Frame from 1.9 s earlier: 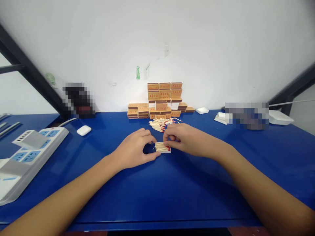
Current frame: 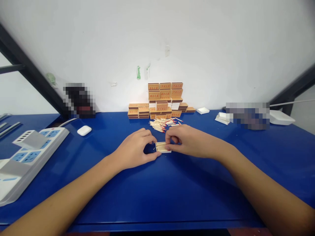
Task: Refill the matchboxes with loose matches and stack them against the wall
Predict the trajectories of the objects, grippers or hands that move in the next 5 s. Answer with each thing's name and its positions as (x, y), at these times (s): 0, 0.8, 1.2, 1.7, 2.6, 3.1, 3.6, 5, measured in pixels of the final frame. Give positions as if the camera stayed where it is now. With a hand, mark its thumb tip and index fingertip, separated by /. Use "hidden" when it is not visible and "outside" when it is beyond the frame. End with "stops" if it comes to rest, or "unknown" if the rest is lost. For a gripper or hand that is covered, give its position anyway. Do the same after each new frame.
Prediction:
few red-tipped matches: hidden (175, 126) (175, 127) (175, 129) (176, 132) (165, 139) (164, 145) hidden
right hand: (168, 145)/(172, 145) (179, 127)/(181, 130) (179, 125)/(180, 128) (177, 128)/(179, 130) (179, 131)/(181, 135) (170, 137)/(171, 143) (169, 142)/(169, 145) (169, 144)/(169, 147)

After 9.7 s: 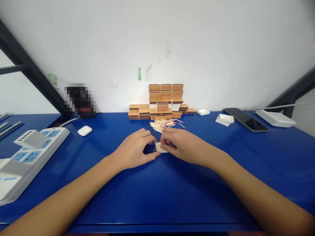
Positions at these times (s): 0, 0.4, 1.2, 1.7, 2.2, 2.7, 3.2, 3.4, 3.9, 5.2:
orange matchbox sleeve: (191, 111) (191, 111) (191, 111) (191, 111) (191, 111) (190, 107) (175, 119) (159, 132) (152, 129) (153, 131)
left hand: (160, 153)/(155, 147) (160, 153)/(156, 146) (160, 153)/(157, 146) (160, 153)/(157, 147) (158, 153)/(156, 145) (156, 149)/(155, 143) (161, 148)/(157, 124) (159, 142)/(157, 131) (153, 136)/(151, 126) (153, 137)/(150, 125)
right hand: (165, 144)/(167, 148) (166, 145)/(167, 149) (169, 143)/(168, 147) (169, 143)/(169, 147) (195, 107)/(195, 109) (189, 110)/(197, 112) (178, 118)/(182, 125) (160, 133)/(164, 138) (173, 139)/(163, 141) (168, 152)/(167, 148)

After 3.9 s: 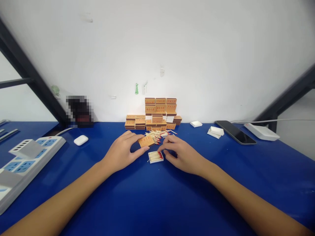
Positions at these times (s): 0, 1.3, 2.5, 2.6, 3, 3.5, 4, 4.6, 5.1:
white matchbox tray full of matches: (156, 157) (156, 158) (163, 146) (163, 146) (164, 146) (163, 143) stops
orange matchbox sleeve: (146, 142) (147, 144) (149, 146) (149, 146) (150, 146) (150, 144) (151, 143) (150, 142) (153, 143)
right hand: (166, 151)/(157, 153) (161, 165)/(160, 160) (167, 151)/(164, 143) (168, 151)/(164, 143) (165, 150)/(162, 142) (166, 146)/(164, 137) (166, 142)/(165, 135) stops

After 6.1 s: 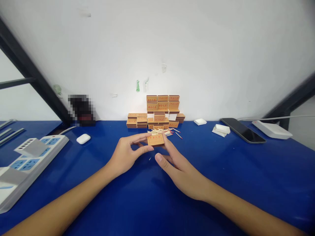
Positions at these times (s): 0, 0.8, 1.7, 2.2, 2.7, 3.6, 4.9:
orange matchbox sleeve: (156, 140) (131, 117) stops
white matchbox tray: (200, 121) (200, 121) (200, 121) (200, 121) (181, 129) (148, 151) (156, 158)
bunch of red-tipped matches: hidden hidden hidden hidden hidden (156, 135) (166, 146)
left hand: (155, 147)/(153, 133) (130, 121)/(128, 116) (138, 138)/(138, 138) (140, 142)/(139, 142) (146, 148)/(145, 143) (148, 156)/(144, 151) (152, 164)/(152, 157)
right hand: (156, 154)/(157, 131) (169, 143)/(164, 135) (189, 121)/(187, 124) (206, 120)/(207, 121) (183, 131)/(185, 135) (154, 141)/(160, 140) (167, 151)/(169, 147)

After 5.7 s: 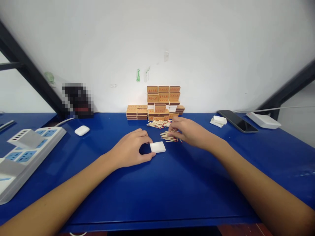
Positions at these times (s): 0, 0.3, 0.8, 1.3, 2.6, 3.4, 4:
bunch of red-tipped matches: (169, 136) (163, 138) (158, 147) (158, 147) stops
right hand: (169, 132)/(174, 137) (162, 138)/(164, 140) (161, 147)/(160, 144) (161, 146)/(161, 150) (163, 145)/(169, 147) (167, 138)/(169, 142) (159, 146)/(158, 149)

